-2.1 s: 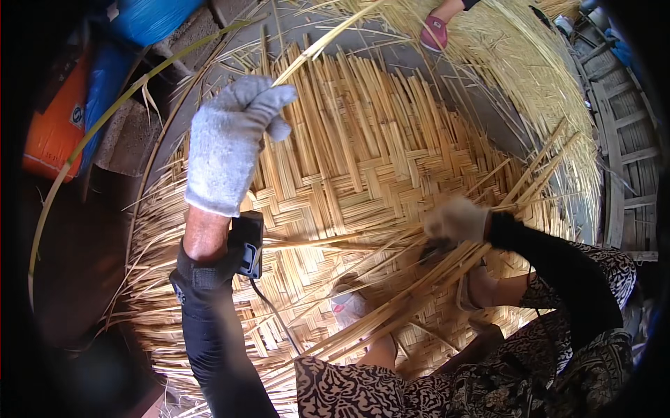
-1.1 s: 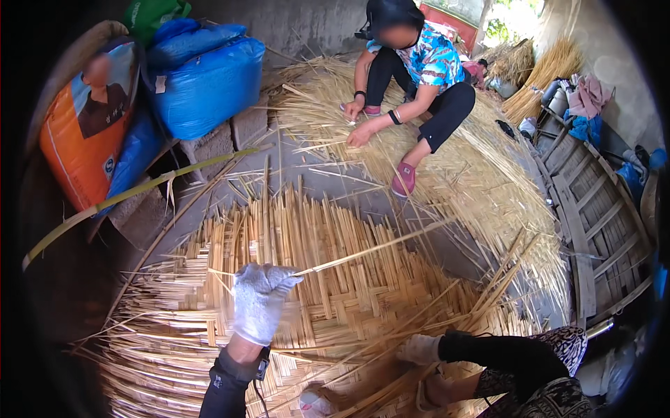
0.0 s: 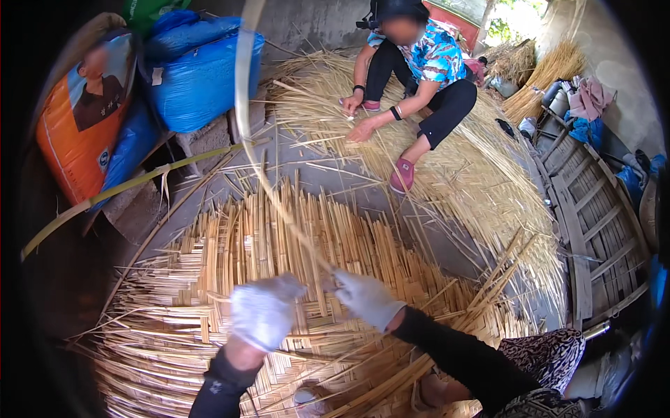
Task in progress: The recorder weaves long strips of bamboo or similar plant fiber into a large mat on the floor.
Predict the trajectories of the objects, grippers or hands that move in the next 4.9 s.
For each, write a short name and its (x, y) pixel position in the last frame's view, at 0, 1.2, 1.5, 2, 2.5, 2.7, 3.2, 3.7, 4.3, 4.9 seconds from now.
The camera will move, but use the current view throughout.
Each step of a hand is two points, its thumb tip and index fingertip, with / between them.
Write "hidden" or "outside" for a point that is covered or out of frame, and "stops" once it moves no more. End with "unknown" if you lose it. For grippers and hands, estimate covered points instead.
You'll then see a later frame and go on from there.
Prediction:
long flat bamboo strip: (267, 188) hidden hidden (308, 287) (324, 319) (322, 309) (310, 318) (296, 330) (295, 298) (360, 284)
left hand: (295, 292)/(304, 292) (332, 366)/(344, 371) (335, 358)/(336, 367) (370, 386)/(385, 386) (291, 318)/(297, 319) (282, 311)/(287, 317) (269, 315)/(277, 320) (271, 322)/(275, 325) (266, 282)/(273, 284) (266, 275)/(256, 275)
right hand: (336, 291)/(329, 265) (369, 332)/(370, 326) (372, 332)/(363, 325) (384, 292)/(382, 286) (362, 319)/(360, 316) (348, 306)/(349, 301) (323, 325)/(324, 316) (321, 333)/(317, 324) (333, 313)/(340, 308) (350, 262)/(348, 268)

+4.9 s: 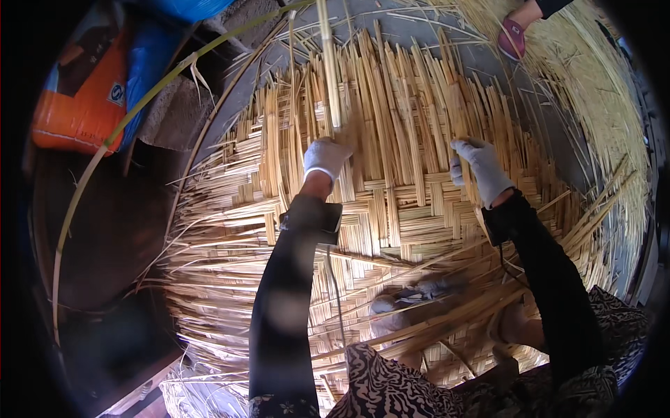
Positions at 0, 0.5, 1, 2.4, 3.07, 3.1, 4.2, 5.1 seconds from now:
long flat bamboo strip: (467, 172) (461, 157) (426, 150) (431, 162) (377, 157) (381, 156) (347, 175) (350, 172)
left hand: (347, 151)/(335, 152) (347, 137)/(334, 133) (358, 152)/(352, 149) (374, 106)/(363, 115) (333, 160)/(333, 154) (336, 159)/(335, 154) (246, 182)/(255, 184) (323, 146)/(319, 144)
right hand: (456, 140)/(453, 148) (453, 140)/(452, 145) (414, 121)/(407, 126) (434, 164)/(436, 172) (432, 148)/(442, 147) (434, 147)/(445, 148) (395, 133)/(399, 117) (335, 149)/(341, 153)

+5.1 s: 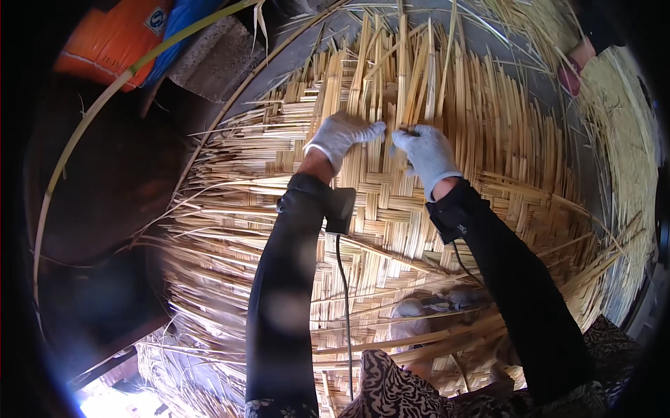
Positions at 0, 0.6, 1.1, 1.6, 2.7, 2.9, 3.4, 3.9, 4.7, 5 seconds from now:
long flat bamboo strip: (403, 162) (376, 168) (437, 156) stops
dark pruning shears: (442, 303) (442, 303) (442, 303) (442, 303) (442, 303) (442, 303) (442, 303) (447, 297) hidden (589, 242)
left hand: (387, 128)/(374, 125) (283, 144)/(275, 135) (277, 151)/(280, 142) (303, 117)/(315, 117) (311, 192)/(314, 189) (313, 192)/(312, 187) (328, 196)/(326, 195) (301, 156)/(301, 156) (272, 212)/(264, 189) (97, 342)/(87, 287)
right hand: (394, 134)/(396, 140) (385, 150)/(384, 141) (299, 160)/(315, 151) (352, 110)/(346, 105) (409, 222)/(406, 200) (424, 243)/(422, 224) (449, 296)/(452, 283) (453, 300)/(455, 282) (651, 191)/(638, 198) (589, 215)/(579, 216)

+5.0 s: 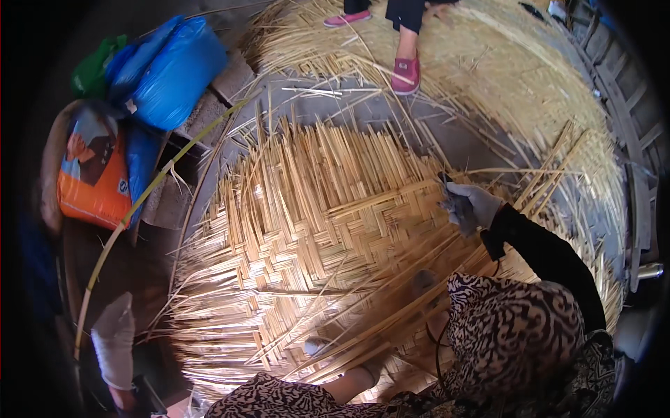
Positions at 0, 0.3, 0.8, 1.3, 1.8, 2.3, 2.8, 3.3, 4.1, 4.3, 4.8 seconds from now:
long flat bamboo strip: (333, 212) (333, 212) (346, 232) (344, 228) (337, 218) (337, 218) (363, 211) (346, 222) (340, 221) (345, 215) (360, 203)
dark pruning shears: (457, 204) (438, 199) (457, 182) (479, 175) (485, 217) (391, 303) (370, 307) stops
left hand: (130, 313)/(129, 298) (278, 235)/(274, 219) (440, 189)/(436, 193) (437, 179)/(435, 188) (295, 240)/(296, 226) (298, 244)/(296, 230) (354, 218)/(351, 204) (332, 197)/(330, 205) (328, 193)/(323, 204) (337, 200)/(335, 203) (328, 209)/(326, 199)
right hand: (450, 181)/(441, 189) (441, 181)/(436, 183) (454, 189)/(450, 177) (469, 181)/(469, 163) (490, 204)/(483, 205) (415, 267)/(393, 263) (419, 181)/(412, 183) (343, 174)/(347, 183) (335, 191)/(340, 195) (346, 193)/(340, 186) (371, 196)/(375, 189)

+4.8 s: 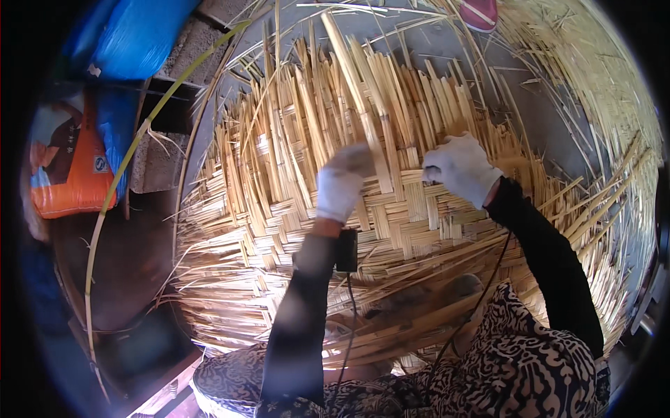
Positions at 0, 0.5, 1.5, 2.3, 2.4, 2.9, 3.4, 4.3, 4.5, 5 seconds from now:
long flat bamboo strip: (410, 177) (415, 180) (438, 190) (451, 177) (449, 174) (431, 180) stops
left hand: (363, 173)/(361, 158) (385, 211)/(354, 176) (428, 164)/(421, 174) (435, 172)/(437, 166) (418, 175)/(424, 160) (487, 183)/(496, 167) (491, 157)/(477, 161) (452, 211)/(447, 176) (420, 201)/(402, 163) (426, 206)/(407, 171)
right hand: (426, 168)/(433, 158) (446, 177)/(456, 175) (449, 162)/(459, 146) (478, 160)/(473, 146) (490, 162)/(488, 150) (510, 172)/(508, 160) (491, 143)/(487, 138) (507, 152)/(512, 129) (472, 183)/(471, 163) (476, 183)/(472, 170)

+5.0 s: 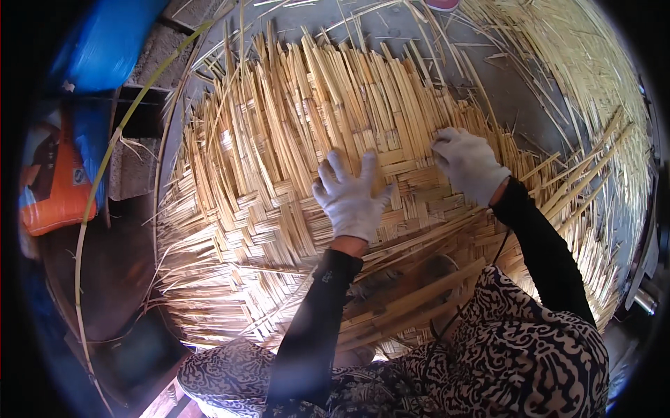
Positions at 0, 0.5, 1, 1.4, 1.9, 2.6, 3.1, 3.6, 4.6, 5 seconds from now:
long thin bamboo strip: (492, 201) (492, 201) (491, 202) (468, 205) (469, 215) (313, 181) (361, 90) (367, 55) (301, 100) (275, 126)
long thin bamboo strip: hidden hidden (445, 227) (445, 227) (442, 187) (514, 227) (325, 193) (272, 194) (260, 205) (282, 209)
left hand: (391, 186)/(369, 152) (388, 182)/(359, 148) (358, 201)/(356, 180) (384, 254)/(376, 233) (354, 236)/(362, 227) (433, 269)/(435, 263) (430, 233)/(434, 227) (364, 206)/(362, 197) (360, 195)/(365, 201) (360, 195)/(365, 202)
right hand: (443, 160)/(438, 147) (437, 154)/(434, 142) (462, 211)/(462, 208) (462, 216)/(465, 212) (423, 261)/(426, 250) (453, 176)/(457, 173) (428, 202)/(413, 185) (452, 202)/(447, 200) (422, 215)/(425, 210) (419, 206)/(427, 194)

